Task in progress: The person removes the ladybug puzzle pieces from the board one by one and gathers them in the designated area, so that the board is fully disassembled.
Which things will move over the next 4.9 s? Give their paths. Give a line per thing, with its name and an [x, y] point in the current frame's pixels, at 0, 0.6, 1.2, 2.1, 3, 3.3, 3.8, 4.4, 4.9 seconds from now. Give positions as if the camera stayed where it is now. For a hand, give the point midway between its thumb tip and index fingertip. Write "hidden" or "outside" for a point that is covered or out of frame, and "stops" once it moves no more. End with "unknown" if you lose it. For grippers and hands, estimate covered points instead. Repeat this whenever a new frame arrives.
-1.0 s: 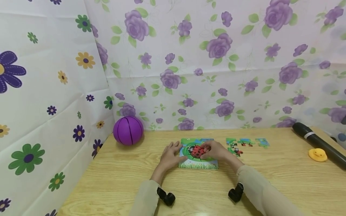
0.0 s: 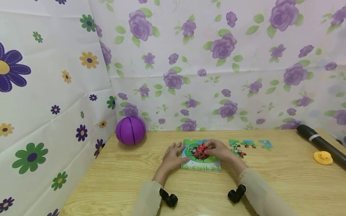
red ladybug-body puzzle piece: [202, 149] [202, 149] [231, 146] [251, 151] [252, 152] [252, 156] stops
right hand: [202, 149] [203, 146] [229, 141] [251, 148] [250, 149] [244, 147] [247, 150] [238, 146] [212, 150]

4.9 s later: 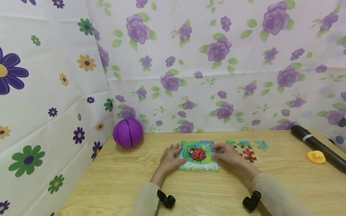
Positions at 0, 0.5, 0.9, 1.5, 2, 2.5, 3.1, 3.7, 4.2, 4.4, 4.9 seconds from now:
green and red puzzle piece: [209, 155] [209, 155] [209, 154] [209, 153] [208, 153] [208, 152] [208, 153] [207, 152] [210, 149] [218, 150] [244, 147]
right hand: [208, 151] [205, 152] [204, 152] [203, 153] [204, 153] [204, 154] [204, 156] [205, 154] [209, 150] [216, 148] [241, 143]

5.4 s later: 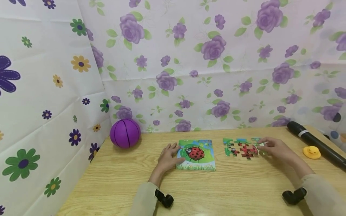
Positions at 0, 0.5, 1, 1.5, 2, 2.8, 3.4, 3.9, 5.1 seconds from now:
right hand: [252, 144] [255, 146] [255, 148] [256, 148] [250, 144] [198, 149] [185, 158] [185, 160] [185, 154]

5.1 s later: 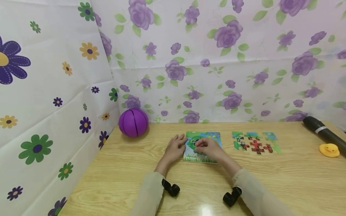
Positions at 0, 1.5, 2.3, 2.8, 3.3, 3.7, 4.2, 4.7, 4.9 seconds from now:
white and blue grass corner puzzle piece: [190, 155] [242, 153] [243, 157] [244, 157] [244, 158] [244, 158] [247, 159] stops
right hand: [193, 146] [241, 149] [240, 151] [241, 150] [239, 152] [239, 153] [237, 150] [216, 146] [206, 148]

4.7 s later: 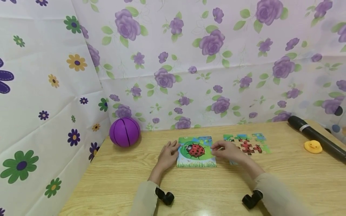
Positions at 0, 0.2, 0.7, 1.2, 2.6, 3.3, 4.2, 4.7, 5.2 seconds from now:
white and green grass edge puzzle piece: [196, 163] [196, 163] [196, 163] [195, 162] [236, 151] [252, 159] stops
right hand: [208, 150] [198, 152] [195, 158] [195, 156] [235, 144] [250, 151] [251, 154] [233, 149] [204, 150]

